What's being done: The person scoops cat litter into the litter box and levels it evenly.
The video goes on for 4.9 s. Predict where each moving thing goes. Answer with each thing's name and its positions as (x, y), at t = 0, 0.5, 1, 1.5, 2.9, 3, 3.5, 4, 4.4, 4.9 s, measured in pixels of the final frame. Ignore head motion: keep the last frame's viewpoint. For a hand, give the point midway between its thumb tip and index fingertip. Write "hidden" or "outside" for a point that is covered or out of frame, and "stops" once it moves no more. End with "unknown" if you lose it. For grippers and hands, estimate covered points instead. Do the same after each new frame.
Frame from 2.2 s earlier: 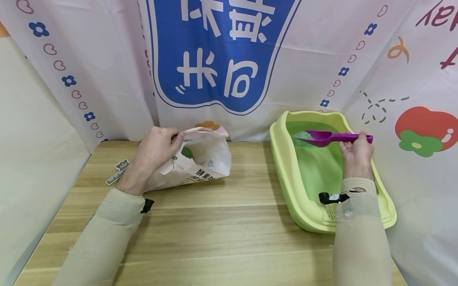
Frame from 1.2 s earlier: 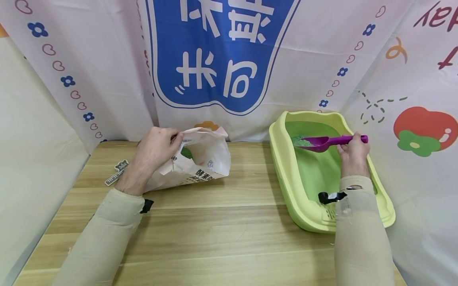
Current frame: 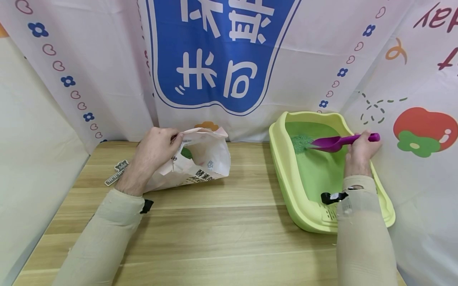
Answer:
purple plastic scoop: (339, 142) (341, 140) (339, 130) (333, 120) (296, 114) (291, 115) (276, 121) (262, 129) (252, 135) (240, 144)
left hand: (176, 136) (176, 136) (176, 137) (176, 136) (176, 138) (176, 138) (176, 137) (176, 137) (177, 139) (182, 144)
right hand: (362, 131) (363, 128) (365, 118) (362, 107) (323, 99) (318, 100) (300, 104) (282, 111) (272, 116) (252, 128)

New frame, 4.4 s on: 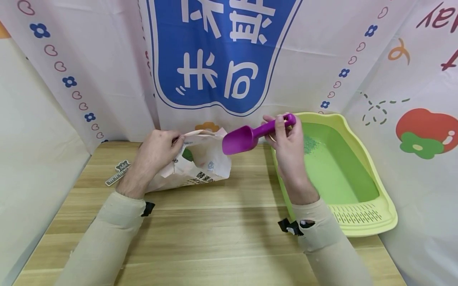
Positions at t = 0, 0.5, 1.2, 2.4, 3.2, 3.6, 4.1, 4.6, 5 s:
purple plastic scoop: (253, 136) (241, 145) (233, 150) (214, 158) (205, 162) (204, 161) (202, 166) stops
left hand: (178, 140) (182, 145) (187, 150) (184, 149) (182, 148) (181, 147) stops
right hand: (272, 117) (252, 129) (241, 142) (217, 154) (214, 157) (212, 158) (208, 159) (204, 160) (204, 160)

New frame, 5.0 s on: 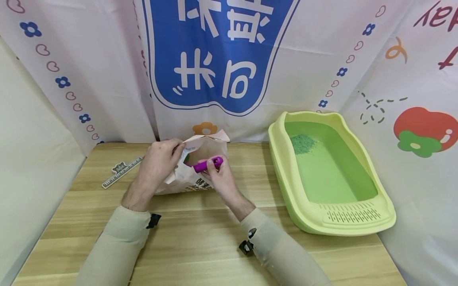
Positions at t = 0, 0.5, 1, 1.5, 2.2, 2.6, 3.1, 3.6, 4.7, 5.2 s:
purple plastic scoop: (200, 167) (201, 168) (201, 168) (200, 165) (205, 156) (210, 150) (216, 144) (221, 143) (230, 141) (234, 138)
white cat litter bag: (190, 168) (191, 169) (191, 170) (191, 169) (188, 164) (186, 162) stops
left hand: (178, 145) (180, 146) (180, 146) (180, 147) (175, 141) (172, 136) (172, 132) stops
right hand: (203, 161) (205, 160) (207, 158) (215, 153) (225, 146) (232, 141) (240, 138) (247, 137) (256, 134) (262, 131)

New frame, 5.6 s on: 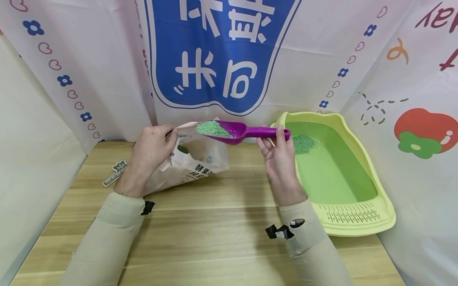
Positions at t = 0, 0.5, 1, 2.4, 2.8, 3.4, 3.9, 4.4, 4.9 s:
purple plastic scoop: (243, 133) (261, 123) (281, 116) (327, 116) (335, 121) (337, 128) (335, 135) (333, 141) (331, 145)
right hand: (273, 126) (292, 120) (311, 114) (358, 122) (365, 127) (368, 133) (366, 135) (364, 139) (360, 139)

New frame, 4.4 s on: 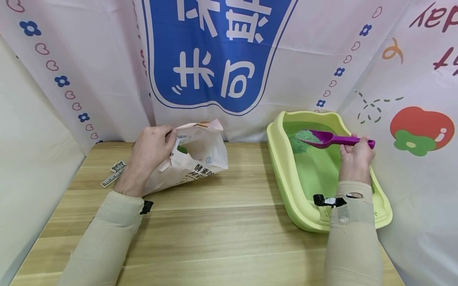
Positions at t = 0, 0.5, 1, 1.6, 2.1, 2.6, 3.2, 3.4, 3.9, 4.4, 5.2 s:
purple plastic scoop: (330, 140) (328, 144) (328, 146) (332, 146) (338, 147) (341, 144) (325, 138) (321, 137) (314, 136) (310, 136) (308, 153)
right hand: (361, 137) (357, 138) (353, 138) (355, 137) (358, 137) (363, 133) (341, 128) (334, 128) (325, 126) (315, 131) (308, 164)

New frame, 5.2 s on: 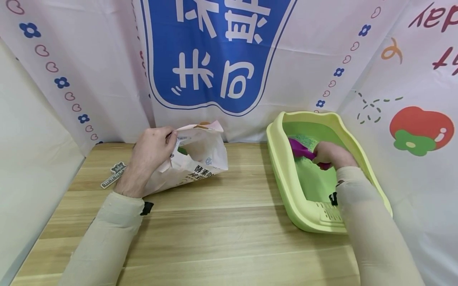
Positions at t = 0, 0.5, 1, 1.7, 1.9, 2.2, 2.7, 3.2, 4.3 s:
purple plastic scoop: (308, 153) (308, 153) (311, 153) (321, 154) (322, 154) (323, 152) (330, 143) (329, 137) (322, 122)
right hand: (308, 165) (309, 168) (312, 167) (318, 167) (319, 166) (323, 163) (331, 145) (335, 138) (327, 126)

